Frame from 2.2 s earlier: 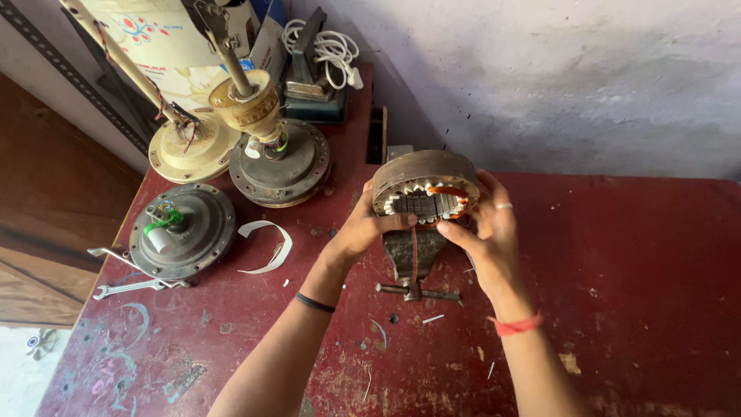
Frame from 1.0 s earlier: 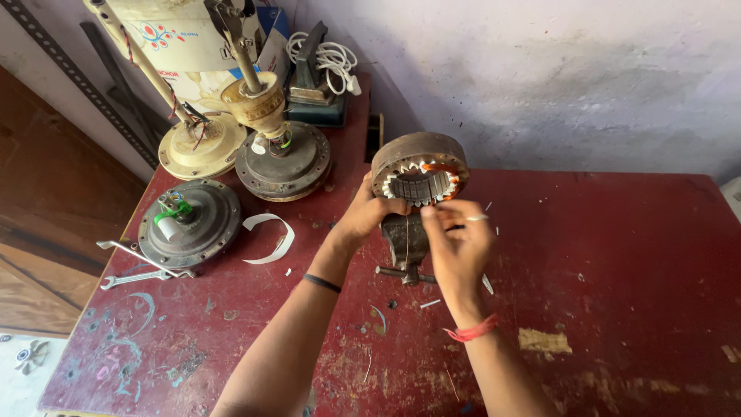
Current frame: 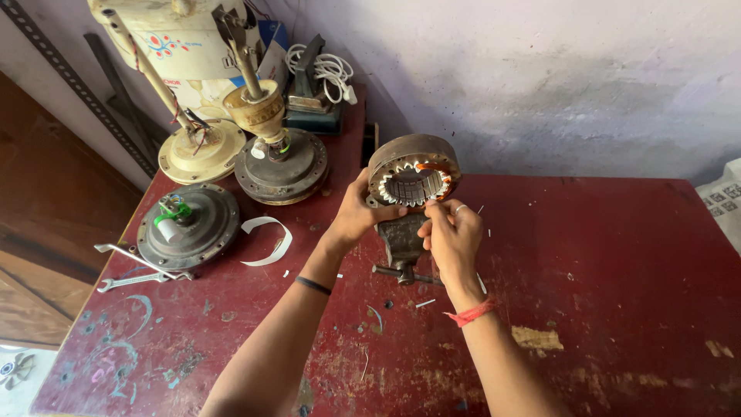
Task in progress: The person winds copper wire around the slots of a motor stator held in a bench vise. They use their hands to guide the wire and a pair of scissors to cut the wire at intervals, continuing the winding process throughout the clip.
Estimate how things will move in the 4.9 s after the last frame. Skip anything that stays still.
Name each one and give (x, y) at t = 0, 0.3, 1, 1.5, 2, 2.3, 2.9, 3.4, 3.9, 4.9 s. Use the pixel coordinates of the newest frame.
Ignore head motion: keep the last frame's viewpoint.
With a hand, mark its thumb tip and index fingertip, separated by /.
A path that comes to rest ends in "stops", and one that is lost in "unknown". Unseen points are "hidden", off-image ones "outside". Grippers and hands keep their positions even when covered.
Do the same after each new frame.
thin copper wire strand: (421, 207) (423, 207) (426, 210) (429, 213) (430, 211) (428, 222) (430, 244) (430, 245) (436, 250) (437, 249)
right hand: (430, 201)/(426, 213) (425, 208)/(423, 224) (430, 209)/(426, 222) (433, 218)/(429, 234) (430, 223)/(427, 241) (423, 236)/(422, 252) (437, 210)/(446, 157) (424, 212)/(421, 174) stops

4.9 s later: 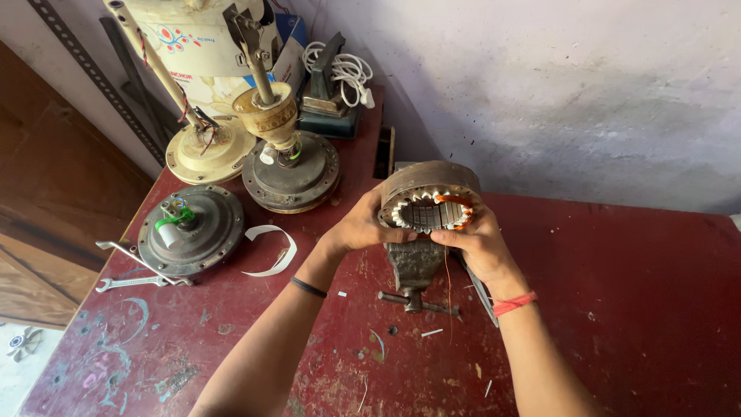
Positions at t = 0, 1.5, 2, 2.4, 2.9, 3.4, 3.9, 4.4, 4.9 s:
thin copper wire strand: (448, 276) (453, 275) (444, 302) (442, 305) (448, 278) (447, 279) (458, 288) (465, 296) (456, 274)
left hand: (412, 240)/(417, 178) (459, 319)/(441, 292) (449, 335)/(463, 363) (450, 355)/(454, 386) (425, 330)/(399, 323) (424, 234)/(415, 192) (415, 239)/(411, 195) (418, 238)/(414, 190) (417, 232)/(416, 195)
right hand: (436, 236)/(440, 194) (438, 235)/(435, 205) (436, 237)/(435, 202) (434, 236)/(438, 199) (435, 237)/(437, 204) (440, 237)/(438, 202) (439, 239)/(434, 208) (441, 234)/(441, 200) (443, 239)/(464, 222)

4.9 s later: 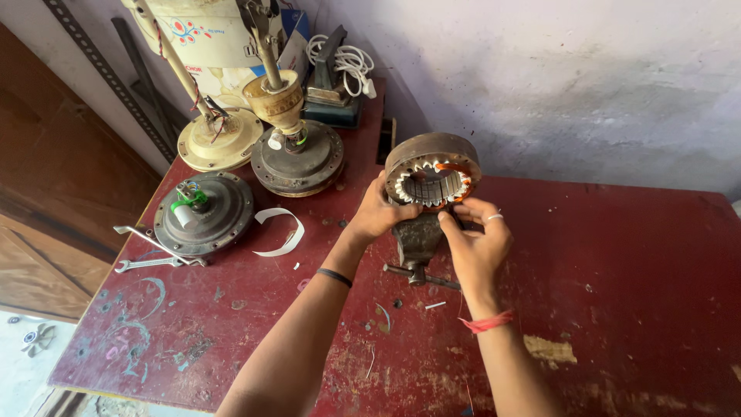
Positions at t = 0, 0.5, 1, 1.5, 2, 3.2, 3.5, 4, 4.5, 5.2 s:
thin copper wire strand: (456, 249) (447, 212) (450, 294) (438, 272) (447, 263) (444, 290) (437, 293) (427, 313) (459, 308) (464, 214)
left hand: (419, 210)/(417, 176) (418, 207)/(417, 175) (420, 209)/(417, 176) (420, 208)/(419, 176) (416, 207)/(415, 176) (418, 206)/(419, 176) (417, 213)/(409, 168) (437, 260)/(445, 248) (432, 248)/(432, 232) (422, 222)/(406, 214)
right hand: (443, 215)/(463, 200) (448, 217)/(451, 216) (452, 402)/(454, 400) (439, 209)/(473, 161) (442, 209)/(450, 166) (444, 399)/(442, 399) (450, 415)/(454, 413) (444, 404)/(447, 413) (471, 329)/(464, 333) (462, 221)/(461, 237)

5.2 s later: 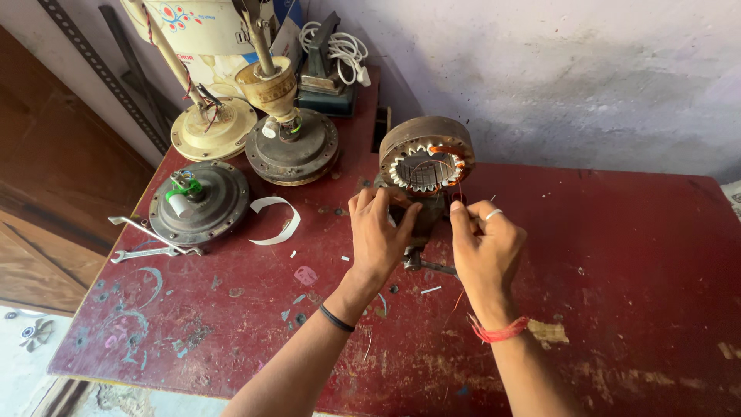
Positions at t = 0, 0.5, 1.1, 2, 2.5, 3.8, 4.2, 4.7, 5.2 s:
thin copper wire strand: (460, 197) (436, 192) (437, 192) (417, 195) (420, 198) (446, 204) (438, 193) (440, 197) (443, 208)
left hand: (418, 207)/(402, 199) (352, 128)/(388, 139) (380, 136)/(412, 151) (417, 201)/(421, 158) (413, 199)/(416, 161) (417, 198)/(416, 158) (416, 198)/(413, 155) (415, 198)/(407, 143) (416, 205)/(415, 156)
right hand: (457, 204)/(457, 220) (443, 193)/(448, 213) (444, 193)/(447, 209) (416, 204)/(421, 200) (421, 207)/(422, 208) (447, 220)/(444, 228) (438, 196)/(443, 200) (441, 196)/(441, 202) (442, 218)/(440, 228)

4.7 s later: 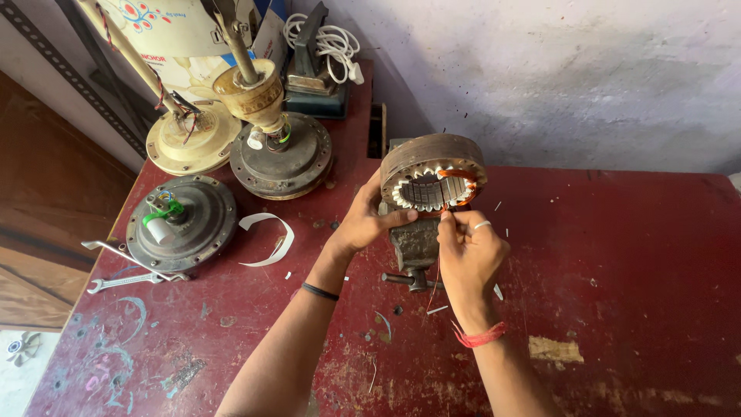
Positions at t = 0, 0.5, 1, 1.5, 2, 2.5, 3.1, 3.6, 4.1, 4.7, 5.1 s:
thin copper wire strand: (445, 215) (448, 226) (446, 251) (459, 262) (463, 257) (461, 253) (464, 262) (459, 272) (443, 296) (463, 256) (455, 229)
left hand: (417, 218)/(407, 156) (418, 224)/(416, 169) (416, 217)/(412, 169) (416, 216)/(414, 171) (418, 216)/(410, 164) (418, 221)/(409, 166) (412, 215)/(412, 177) (416, 220)/(417, 179) (413, 221)/(411, 184) (412, 211)/(412, 174) (414, 216)/(413, 185)
right hand: (446, 215)/(446, 221) (446, 236)/(445, 248) (452, 218)/(480, 197) (440, 216)/(441, 172) (442, 215)/(437, 168) (443, 219)/(434, 179) (435, 216)/(433, 168) (435, 211)/(437, 176) (431, 216)/(429, 185) (435, 212)/(436, 169) (436, 227)/(444, 214)

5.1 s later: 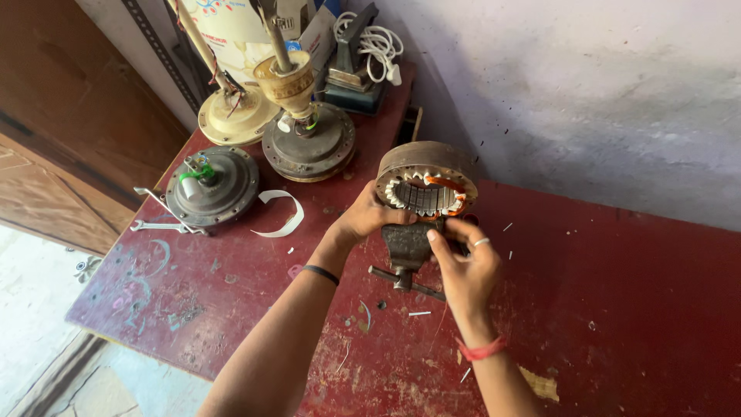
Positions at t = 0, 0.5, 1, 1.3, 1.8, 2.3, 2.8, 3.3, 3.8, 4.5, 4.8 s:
thin copper wire strand: (443, 237) (436, 258) (413, 270) (423, 227) (427, 272) (427, 275) (425, 290) (417, 313) (440, 238) (427, 247) (443, 239)
left hand: (413, 219)/(420, 189) (414, 221)/(423, 192) (414, 223)/(424, 192) (416, 220)/(423, 189) (416, 218)/(424, 189) (395, 226)/(373, 181) (421, 270)/(438, 247) (423, 263)/(428, 251) (423, 257)/(412, 232) (426, 249)/(427, 238) (413, 231)/(405, 226)
right hand: (433, 233)/(445, 223) (443, 299)/(439, 301) (435, 383)/(447, 363) (427, 229)/(444, 220) (425, 346)/(422, 345) (406, 399)/(423, 385) (413, 337)/(422, 324) (421, 375)/(417, 363) (444, 247)/(458, 234) (434, 287)/(443, 280) (460, 246)/(478, 227)

